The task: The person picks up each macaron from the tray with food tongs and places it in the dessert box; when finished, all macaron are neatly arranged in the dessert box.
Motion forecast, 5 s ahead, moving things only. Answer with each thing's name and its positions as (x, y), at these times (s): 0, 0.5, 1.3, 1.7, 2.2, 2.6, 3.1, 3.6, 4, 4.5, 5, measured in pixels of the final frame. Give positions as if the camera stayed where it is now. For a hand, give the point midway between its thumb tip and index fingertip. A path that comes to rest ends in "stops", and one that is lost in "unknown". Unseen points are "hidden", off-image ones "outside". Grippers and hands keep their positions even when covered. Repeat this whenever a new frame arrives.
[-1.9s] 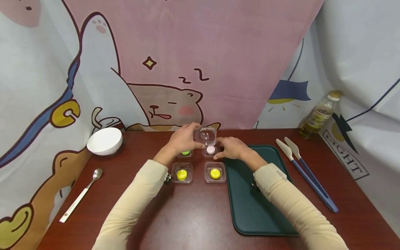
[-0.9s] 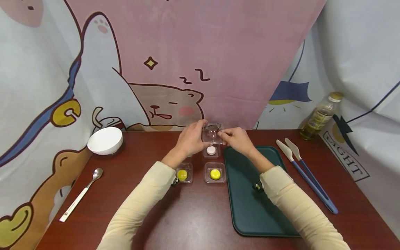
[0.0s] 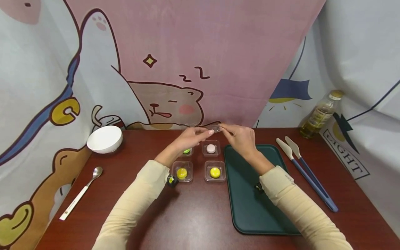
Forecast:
clear plastic dessert box lid: (212, 128) (213, 131) (212, 137) (212, 142) (211, 145) stops
left hand: (215, 132) (216, 136) (214, 138) (214, 141) (213, 145) (213, 147) (212, 148) (212, 149) (212, 148) (200, 139) (185, 144)
right hand: (224, 126) (224, 128) (224, 138) (222, 141) (221, 145) (221, 147) (221, 148) (220, 149) (221, 149) (221, 141) (213, 130)

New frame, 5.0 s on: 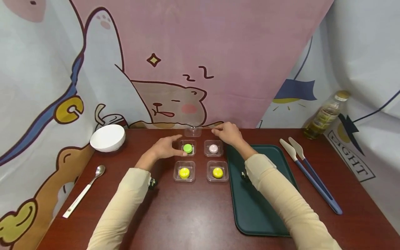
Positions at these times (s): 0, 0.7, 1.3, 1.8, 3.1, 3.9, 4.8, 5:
clear plastic dessert box lid: (193, 131) (193, 131) (193, 131) (192, 132) (193, 130) (196, 126) (194, 123) (193, 122)
left hand: (188, 144) (187, 147) (188, 147) (188, 147) (188, 146) (188, 146) (187, 124) (190, 125)
right hand: (216, 130) (210, 130) (211, 130) (208, 132) (209, 131) (210, 129) (209, 123) (208, 122)

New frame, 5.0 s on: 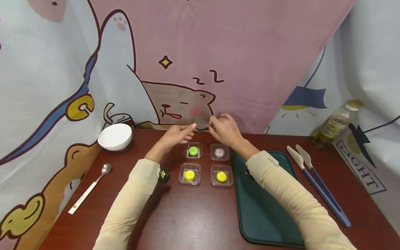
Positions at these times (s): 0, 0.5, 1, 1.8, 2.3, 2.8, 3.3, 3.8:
clear plastic dessert box lid: (201, 124) (200, 125) (198, 126) (196, 134) (194, 144) (193, 148) stops
left hand: (198, 127) (198, 127) (197, 126) (195, 134) (193, 143) (194, 149) stops
right hand: (216, 126) (212, 126) (208, 126) (206, 135) (203, 144) (202, 148) stops

